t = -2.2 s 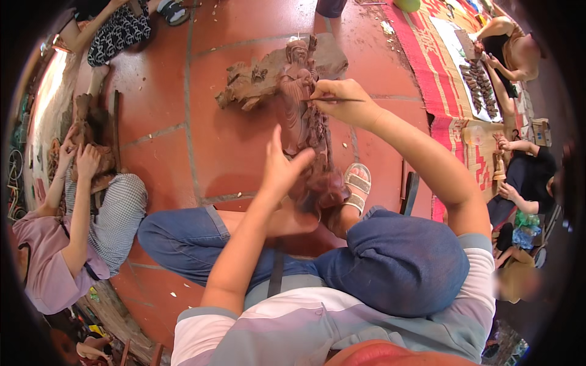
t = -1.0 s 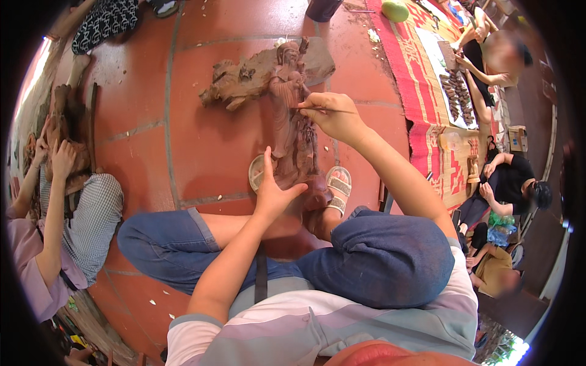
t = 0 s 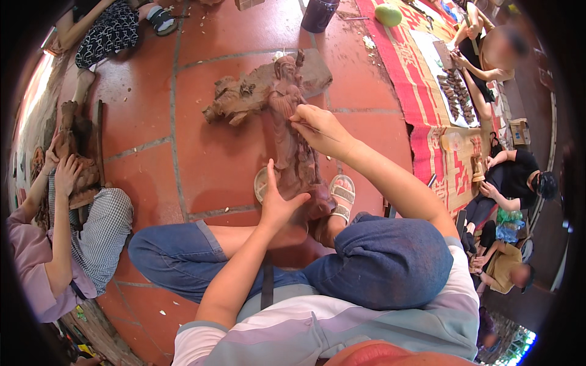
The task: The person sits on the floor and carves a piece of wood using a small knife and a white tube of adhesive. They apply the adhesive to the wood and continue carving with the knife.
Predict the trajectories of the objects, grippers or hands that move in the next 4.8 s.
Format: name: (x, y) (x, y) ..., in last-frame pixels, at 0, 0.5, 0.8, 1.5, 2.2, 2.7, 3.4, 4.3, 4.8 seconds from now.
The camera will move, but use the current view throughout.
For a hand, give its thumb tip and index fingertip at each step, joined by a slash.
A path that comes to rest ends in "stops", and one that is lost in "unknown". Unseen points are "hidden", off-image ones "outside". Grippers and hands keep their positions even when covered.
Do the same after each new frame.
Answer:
flat metal carving knife: (316, 130) (320, 120) (323, 117) (300, 148) (304, 153) (311, 122) (301, 125) (335, 69) (313, 125)
right hand: (295, 126)/(298, 120) (298, 118)/(302, 113) (298, 119)/(302, 116) (296, 134)/(292, 125) (299, 136)/(294, 128) (292, 124)/(296, 120) (295, 130)/(298, 124) (300, 83)/(297, 78) (301, 122)/(299, 117)

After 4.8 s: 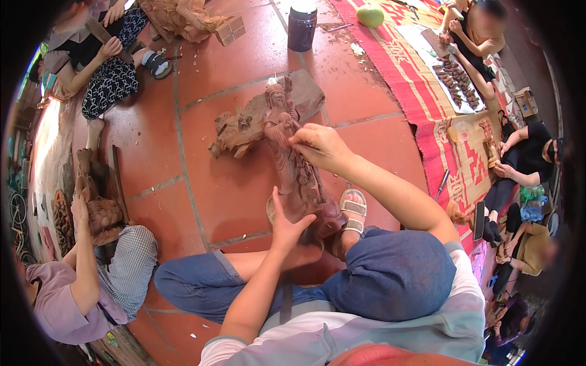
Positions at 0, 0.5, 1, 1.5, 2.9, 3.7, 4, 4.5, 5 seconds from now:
flat metal carving knife: (309, 148) (297, 158) (298, 153) (299, 169) (293, 155) (364, 61) (326, 121) (297, 158) (312, 158)
right hand: (297, 147)/(294, 142) (289, 159)/(290, 154) (289, 156)/(285, 150) (290, 167)/(287, 163) (284, 156)/(286, 150) (335, 59)/(337, 56) (304, 122)/(306, 117) (298, 159)/(292, 155) (303, 150)/(299, 148)

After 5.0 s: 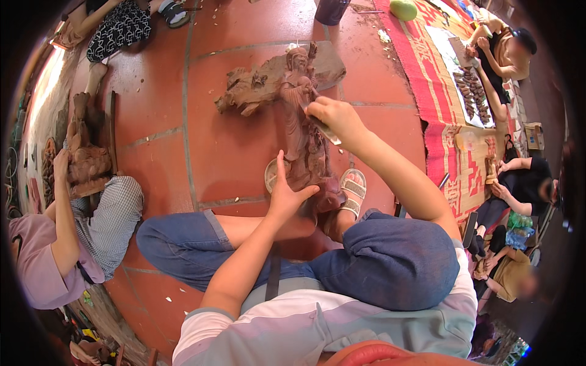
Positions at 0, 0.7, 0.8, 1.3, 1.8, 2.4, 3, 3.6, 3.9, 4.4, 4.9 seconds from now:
flat metal carving knife: (324, 129) (325, 138) (316, 127) (315, 159) (319, 142) (310, 134) (311, 125) (311, 143) (312, 126) (331, 129) (324, 132)
right hand: (316, 119)/(312, 117) (314, 129)/(311, 125) (311, 123)/(308, 121) (308, 138)/(307, 135) (308, 131)/(308, 126) (304, 132)/(305, 129) (309, 122)/(309, 119) (306, 131)/(305, 128) (308, 124)/(309, 119) (313, 119)/(315, 116) (309, 122)/(310, 121)

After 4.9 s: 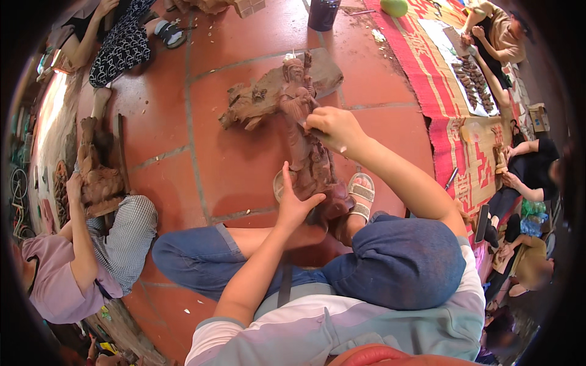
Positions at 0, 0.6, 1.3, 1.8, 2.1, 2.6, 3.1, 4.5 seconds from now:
flat metal carving knife: (326, 139) (329, 139) (332, 127) (391, 56) (364, 98) (373, 112) (421, 150) (483, 223)
left hand: (325, 197)/(284, 162) (325, 197)/(284, 162) (326, 198)/(284, 162) (323, 197)/(282, 162) (279, 135)/(285, 103) (287, 183)/(306, 167) (319, 199)/(281, 171) (316, 182)/(306, 167)
right hand: (311, 131)/(312, 129) (310, 130)/(311, 128) (315, 129)/(316, 123) (365, 52)/(365, 47) (343, 90)/(339, 92) (359, 100)/(350, 103) (430, 147)/(423, 139) (485, 227)/(483, 217)

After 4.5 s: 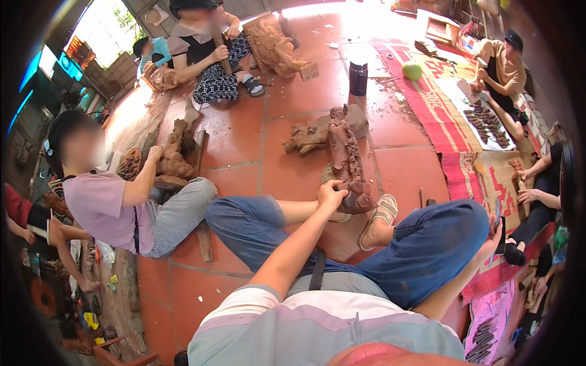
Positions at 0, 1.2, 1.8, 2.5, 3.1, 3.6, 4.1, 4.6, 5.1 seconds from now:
flat metal carving knife: (495, 224) (414, 205) (374, 202) (345, 184) (341, 180) (342, 178) (338, 190) (342, 178) (339, 181)
reddish carved wooden statue: (347, 161) (345, 160) (346, 156) (348, 154) stops
left hand: (346, 193)/(339, 183) (343, 203)/(339, 192) (342, 204)/(336, 181) (338, 167)/(342, 161) (339, 169)/(343, 164) (339, 168)/(344, 162) (336, 176)/(342, 169) (338, 168)/(343, 163) (337, 168)/(342, 161)
right hand: (498, 227)/(495, 219) (428, 198)/(418, 203) (373, 198)/(372, 201) (340, 179)/(343, 167) (335, 179)/(340, 168) (340, 177)/(342, 166) (337, 186)/(338, 173) (336, 177)/(342, 166) (337, 175)/(341, 164)

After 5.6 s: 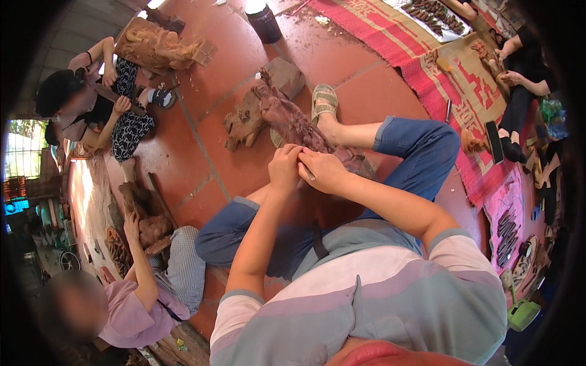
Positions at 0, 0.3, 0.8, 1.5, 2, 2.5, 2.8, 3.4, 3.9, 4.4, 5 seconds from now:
flat metal carving knife: (307, 170) (306, 175) (300, 160) (302, 162) (307, 173) (304, 174) (301, 169) (299, 165) (299, 180) (302, 166) (310, 169)
left hand: (299, 157)/(301, 147) (299, 163)/(301, 152) (291, 145)/(293, 136) (294, 144)/(294, 135) (298, 159)/(301, 150) (296, 154)/(298, 144) (295, 156)/(297, 145) (294, 151)/(296, 141) (297, 164)/(299, 154) (295, 150)/(297, 142) (300, 157)/(304, 151)
right hand: (300, 170)/(301, 160) (297, 179)/(300, 160) (295, 161)/(294, 147) (298, 161)/(295, 143) (301, 171)/(300, 160) (298, 168)/(297, 152) (297, 170)/(295, 153) (295, 165)/(292, 149) (298, 180)/(298, 167) (299, 164)/(296, 151) (308, 170)/(304, 160)

